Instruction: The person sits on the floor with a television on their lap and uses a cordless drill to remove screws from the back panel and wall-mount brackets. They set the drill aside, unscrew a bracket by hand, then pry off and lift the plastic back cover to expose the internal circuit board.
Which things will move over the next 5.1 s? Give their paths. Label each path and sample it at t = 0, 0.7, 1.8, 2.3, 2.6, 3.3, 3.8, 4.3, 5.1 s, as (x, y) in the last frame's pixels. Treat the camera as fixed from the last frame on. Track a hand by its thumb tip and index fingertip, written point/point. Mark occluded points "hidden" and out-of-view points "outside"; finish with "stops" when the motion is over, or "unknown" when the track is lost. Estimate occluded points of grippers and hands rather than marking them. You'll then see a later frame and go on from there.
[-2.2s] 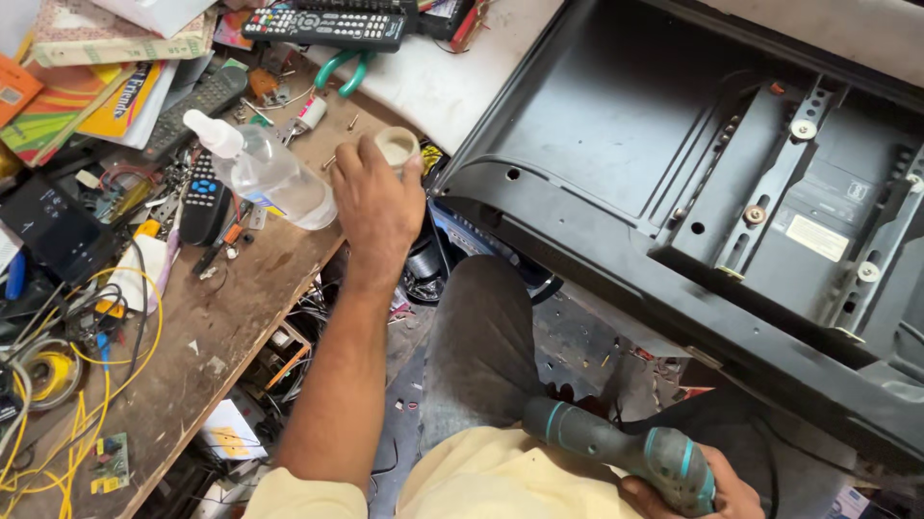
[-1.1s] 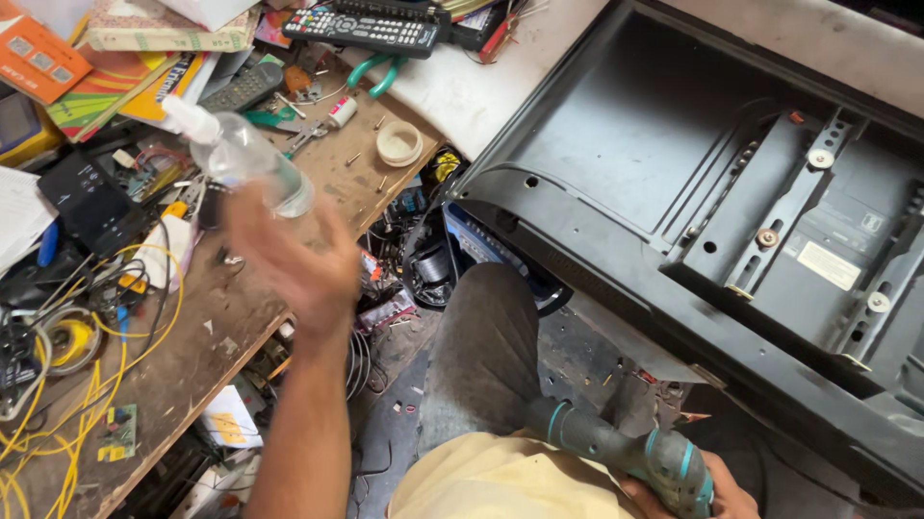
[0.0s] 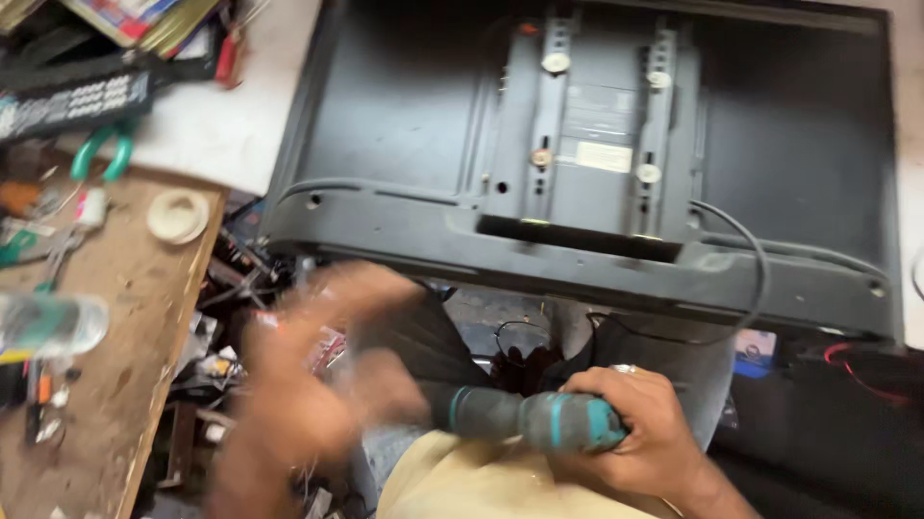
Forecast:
teal and black cordless drill: (560, 422) (654, 149) (640, 56) (639, 59) (648, 45) (630, 55) (641, 76) (573, 69) (618, 9)
left hand: (372, 353)/(360, 286) (654, 275)/(594, 213) (628, 162)/(568, 3) (623, 166)/(565, 60) (608, 159)/(542, 112) (609, 160)/outside (607, 190)/(552, 10) (472, 157)/(501, 124) (497, 85)/(496, 63)
right hand: (553, 450)/(562, 397) (624, 222)/(606, 160) (612, 175)/(583, 140) (609, 185)/(587, 136) (612, 190)/(599, 126) (601, 195)/(589, 142) (585, 244)/(565, 213) (611, 215)/(585, 205) (631, 107)/(628, 32)

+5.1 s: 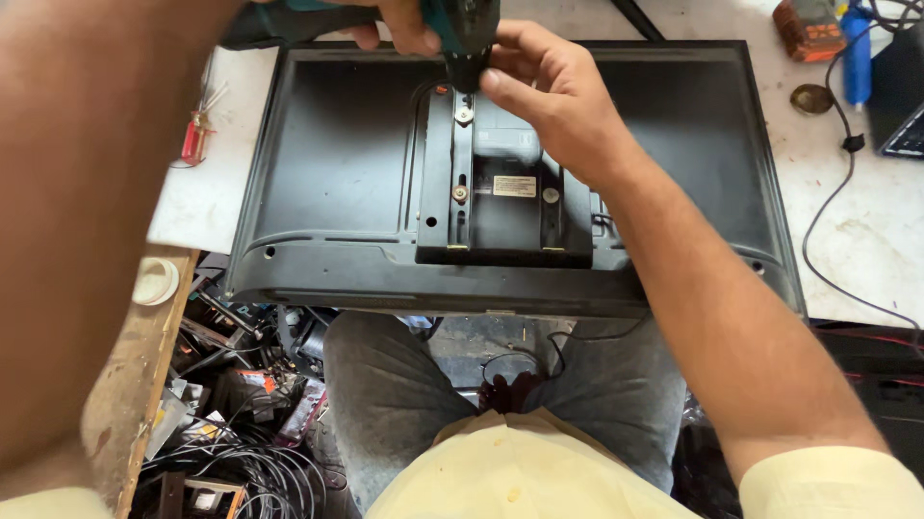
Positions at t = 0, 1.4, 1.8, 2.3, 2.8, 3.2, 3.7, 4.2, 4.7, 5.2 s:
teal and black cordless drill: (459, 17) (462, 12) (454, 13) (456, 18) (140, 8) (259, 14) (347, 9) (281, 32) (254, 40) (140, 72)
perforated metal wall-mount bracket: (462, 166) (462, 166) (462, 166) (462, 166) (462, 166) (462, 166) (462, 166) (429, 173) (425, 172) (434, 168)
screw with silver washer: (463, 114) (463, 114) (457, 111) (459, 107) (463, 108) (468, 81) hidden hidden hidden hidden
left hand: (382, 81)/(381, 67) (411, 52)/(397, 31) (395, 60)/(365, 50) (399, 61)/(374, 52) (370, 50)/(337, 48) (346, 33)/(307, 33) (330, 64)/(269, 77) (291, 110)/(266, 72) (273, 119)/(258, 66) (194, 149)/(163, 84)
right hand: (484, 85)/(467, 31) (466, 126)/(472, 113) (458, 122)/(467, 113) (462, 115)/(474, 102) (464, 106)/(468, 100) (467, 78)/(466, 70) (484, 104)/(485, 97) (447, 144)/(448, 108) (415, 114)/(413, 104) (405, 107)/(392, 82)

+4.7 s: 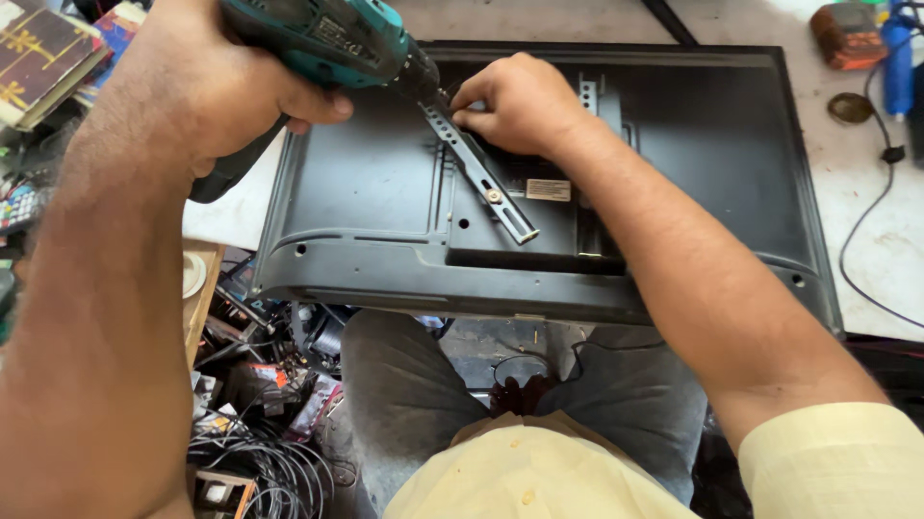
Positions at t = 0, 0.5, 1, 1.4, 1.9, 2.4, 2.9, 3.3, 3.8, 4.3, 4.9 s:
teal and black cordless drill: (321, 36) (211, 67) (187, 85) (580, 18) (638, 41) (641, 37) outside outside outside outside outside
perforated metal wall-mount bracket: (478, 173) (485, 168) (497, 177) stops
left hand: (335, 116)/(321, 62) (259, 145)/(232, 80) (265, 165)/(247, 90) (577, 54)/(520, 65) (650, 28)/(604, 49) (651, 27)/(607, 46) (641, 27)/(577, 43) (651, 28)/(607, 28) (654, 23)/(608, 23) (652, 31)/(583, 45) (666, 34)/(606, 39)
right hand: (460, 113)/(458, 103) (451, 106)/(438, 80) (410, 70)/(430, 70) (677, 29)/(622, 78) (663, 59)/(665, 122) (668, 56)/(661, 117) (667, 48)/(630, 100) (670, 45)/(636, 98) (672, 41)/(622, 97) (607, 145)/(604, 131) (600, 133)/(604, 116)

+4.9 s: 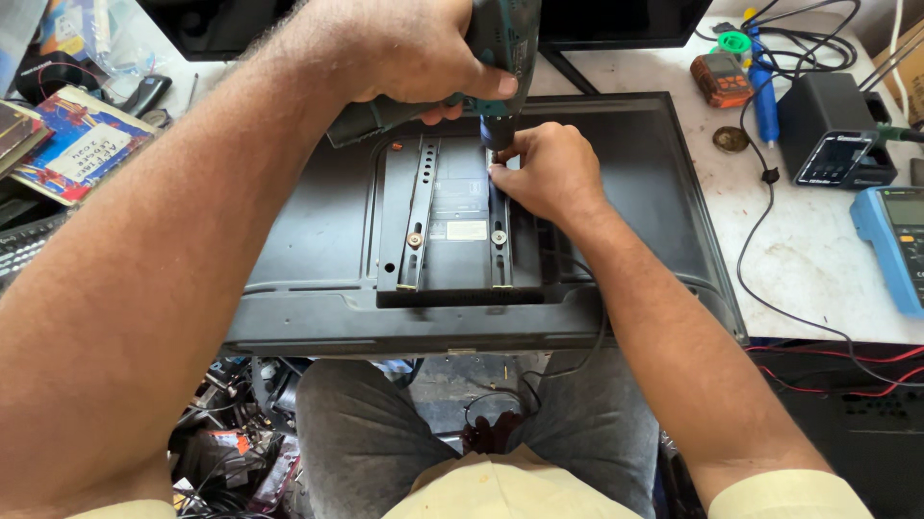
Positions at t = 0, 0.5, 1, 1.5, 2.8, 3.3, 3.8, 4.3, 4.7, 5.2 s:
teal and black cordless drill: (501, 43) (497, 40) (424, 47) (410, 135) (504, 142) (507, 140) (502, 147) (500, 142) (433, 132) (276, 202)
perforated metal wall-mount bracket: (498, 212) (498, 212) (498, 212) (498, 212) (498, 212) (498, 212) (493, 246) (505, 256) (497, 230) (485, 217)
screw with silver washer: (495, 164) (497, 165) (494, 171) (549, 159) hidden hidden hidden hidden hidden hidden
left hand: (503, 89)/(459, 96) (500, 93)/(475, 82) (429, 78)/(405, 79) (435, 216)/(410, 127) (493, 203)/(467, 172) (506, 207)/(456, 185) (494, 216)/(471, 187) (493, 219)/(470, 183) (435, 186)/(422, 174) (286, 241)/(257, 172)
right hand: (496, 172)/(499, 157) (491, 175)/(496, 156) (495, 177)/(492, 165) (555, 120)/(535, 152) (527, 203)/(529, 235) (527, 222)/(520, 237) (511, 262)/(511, 251) (503, 259)/(503, 242) (500, 256)/(496, 245) (492, 258)/(491, 246)

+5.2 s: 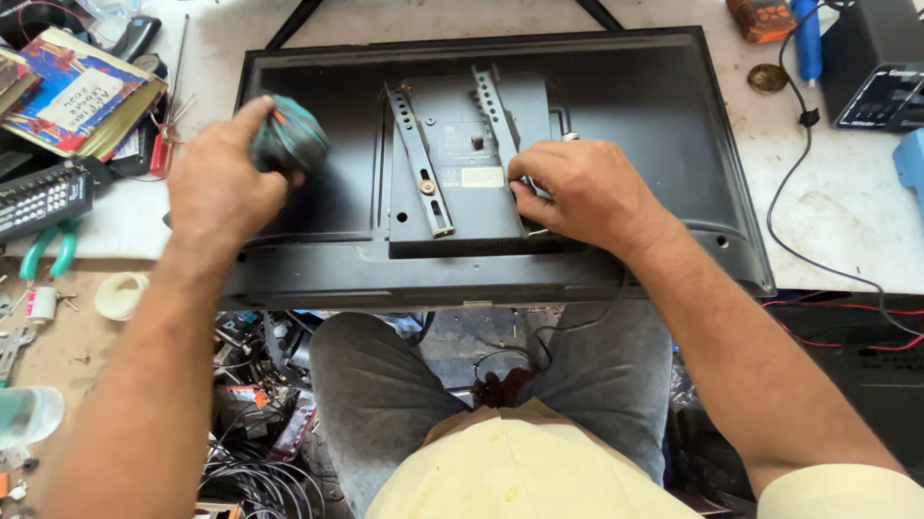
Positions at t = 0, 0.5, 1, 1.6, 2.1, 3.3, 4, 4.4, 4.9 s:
teal and black cordless drill: (286, 141) (253, 163) (298, 149) stops
perforated metal wall-mount bracket: (507, 150) (499, 151) (504, 155) (512, 155) (496, 116) (485, 126) (542, 121) (550, 124) (524, 120)
left hand: (300, 177)/(266, 100) (348, 157)/(347, 103) (474, 138)/(463, 132) (514, 176)/(509, 169) (519, 194)/(517, 168) (525, 190)/(516, 172) (492, 135)/(504, 151) (551, 192)/(527, 181) (547, 164)/(541, 158)
right hand: (518, 188)/(517, 174) (511, 187)/(513, 177) (509, 184)/(518, 176) (544, 179)/(552, 205) (520, 233)/(556, 229) (547, 205)/(556, 221) (583, 167)/(584, 193) (588, 167)/(589, 193) (562, 176)/(568, 198)

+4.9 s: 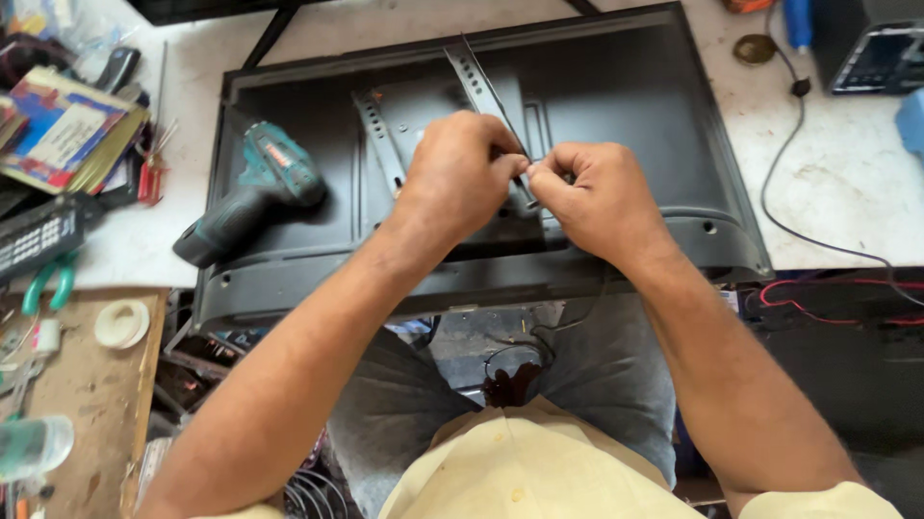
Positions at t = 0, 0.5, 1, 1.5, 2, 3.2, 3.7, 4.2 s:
teal and black cordless drill: (277, 170) (277, 170) (277, 170) (277, 170) (277, 170) (267, 164) (86, 267) (86, 267)
left hand: (521, 164)/(515, 158) (402, 131)/(403, 130) (97, 256)/(108, 231) (102, 284)/(99, 296) (81, 319)/(90, 300) (289, 208)/(237, 157) outside outside
right hand: (537, 175)/(546, 197) (473, 110)/(502, 162) outside/(14, 322) (149, 327)/(160, 351) (403, 374)/(410, 381) (384, 216)/(399, 175) unknown

